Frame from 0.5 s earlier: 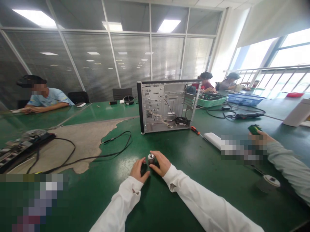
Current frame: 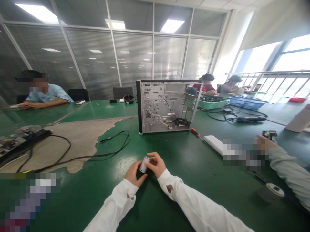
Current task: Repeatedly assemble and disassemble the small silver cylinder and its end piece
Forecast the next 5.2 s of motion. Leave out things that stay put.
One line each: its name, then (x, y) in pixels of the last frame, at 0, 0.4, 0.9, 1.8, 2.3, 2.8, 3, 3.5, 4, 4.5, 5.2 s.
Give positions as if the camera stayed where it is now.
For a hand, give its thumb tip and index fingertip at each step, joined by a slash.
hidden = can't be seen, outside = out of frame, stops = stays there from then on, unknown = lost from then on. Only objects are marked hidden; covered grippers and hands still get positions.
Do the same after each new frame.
small silver cylinder: (144, 165) (142, 167) (141, 170) (138, 163) (141, 166) (142, 167) stops
tiny dark end piece: hidden hidden hidden hidden hidden hidden hidden hidden hidden (143, 162) (150, 165)
left hand: (145, 174)/(143, 162) (144, 172)/(140, 163) (145, 172)/(141, 166) (138, 164)/(134, 163) (142, 173)/(140, 165) (144, 172)/(140, 166) (144, 173)/(140, 166) (144, 173)/(141, 167) (145, 175)/(142, 168) stops
right hand: (146, 163)/(148, 156) (146, 160)/(146, 160) (143, 164)/(139, 177) (146, 165)/(145, 162) (146, 174)/(142, 160) (147, 173)/(144, 161) (147, 173)/(144, 162) (147, 173)/(143, 163) (149, 168)/(145, 164) (146, 163)/(144, 161) (163, 160)/(156, 157)

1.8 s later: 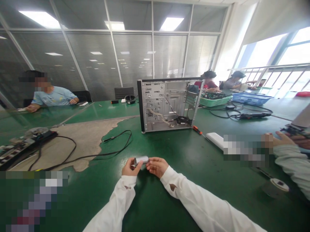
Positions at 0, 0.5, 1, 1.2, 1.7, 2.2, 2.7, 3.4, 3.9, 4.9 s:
small silver cylinder: (141, 160) (145, 164) (145, 164) (145, 164) (145, 164) (145, 166) (146, 166) (146, 166) (147, 166) (147, 168)
tiny dark end piece: hidden hidden hidden hidden hidden hidden (146, 159) (153, 163) stops
left hand: (141, 162)/(138, 161) (145, 170)/(144, 163) (147, 170)/(144, 163) (147, 170)/(144, 164) (147, 170)/(144, 164) (149, 172)/(145, 165) (149, 172)/(146, 165) (149, 172)/(146, 165) (149, 172)/(145, 165) (148, 174)/(147, 168)
right hand: (149, 162)/(148, 159) (149, 171)/(146, 158) (151, 170)/(147, 159) (151, 170)/(147, 159) (151, 170)/(147, 160) (152, 165)/(148, 161) (149, 160)/(147, 158) (166, 158)/(159, 155) (166, 158)/(159, 156) (148, 177)/(145, 161)

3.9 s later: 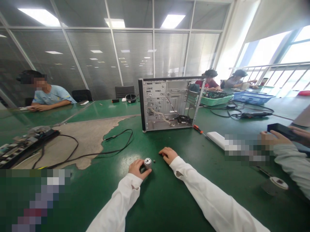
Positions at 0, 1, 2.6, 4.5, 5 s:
small silver cylinder: (148, 164) (148, 166) (283, 195) stops
left hand: (150, 170)/(146, 163) (149, 172)/(148, 166) (149, 171)/(151, 166) stops
right hand: (166, 156)/(159, 154) (149, 175)/(146, 160) (231, 189)/(231, 174) (288, 191)/(295, 190) (267, 182)/(270, 166)

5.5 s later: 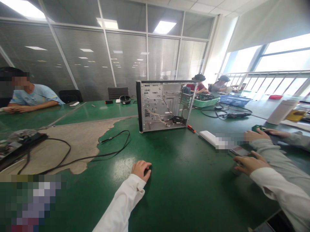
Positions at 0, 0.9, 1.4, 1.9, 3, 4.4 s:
small silver cylinder: (214, 168) (147, 159) (148, 159) (151, 160) (142, 158) (147, 162)
left hand: (148, 171)/(151, 166) (148, 169)/(145, 157) (148, 170)/(145, 157) (150, 168)/(148, 156) (144, 161)/(139, 160) (146, 168)/(146, 159)
right hand: (235, 164)/(235, 162) (151, 165)/(147, 155) (149, 161)/(149, 153) (151, 154)/(148, 159) (152, 156)/(148, 156) (147, 168)/(147, 153)

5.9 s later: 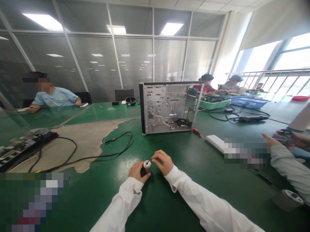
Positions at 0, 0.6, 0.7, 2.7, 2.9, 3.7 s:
small silver cylinder: (147, 167) (147, 166) (147, 166) hidden (301, 212) (273, 189)
tiny dark end piece: (152, 160) (155, 166) stops
left hand: (149, 174)/(147, 163) (148, 174)/(146, 164) (148, 174)/(146, 164) (152, 175)/(155, 171) stops
right hand: (154, 161)/(153, 161) (166, 163)/(161, 161) (166, 162)/(161, 161) unknown

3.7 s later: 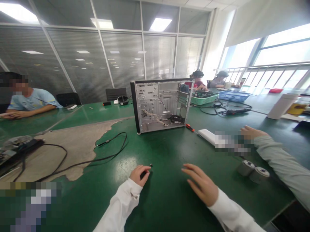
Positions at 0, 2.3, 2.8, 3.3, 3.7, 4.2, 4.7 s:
small silver cylinder: (246, 168) (246, 168) (246, 168) (245, 168) (200, 166) (145, 162) (145, 162)
left hand: (149, 174)/(151, 169) (142, 170)/(145, 165) (143, 170)/(145, 165) (142, 170)/(145, 165) (142, 170)/(145, 165) (142, 173)/(143, 161) (144, 173)/(143, 162)
right hand: (195, 181)/(186, 170) (262, 173)/(264, 171) (263, 176)/(262, 169) (242, 166)/(244, 161) (201, 160)/(201, 156) (146, 168)/(143, 155) (148, 167)/(145, 157)

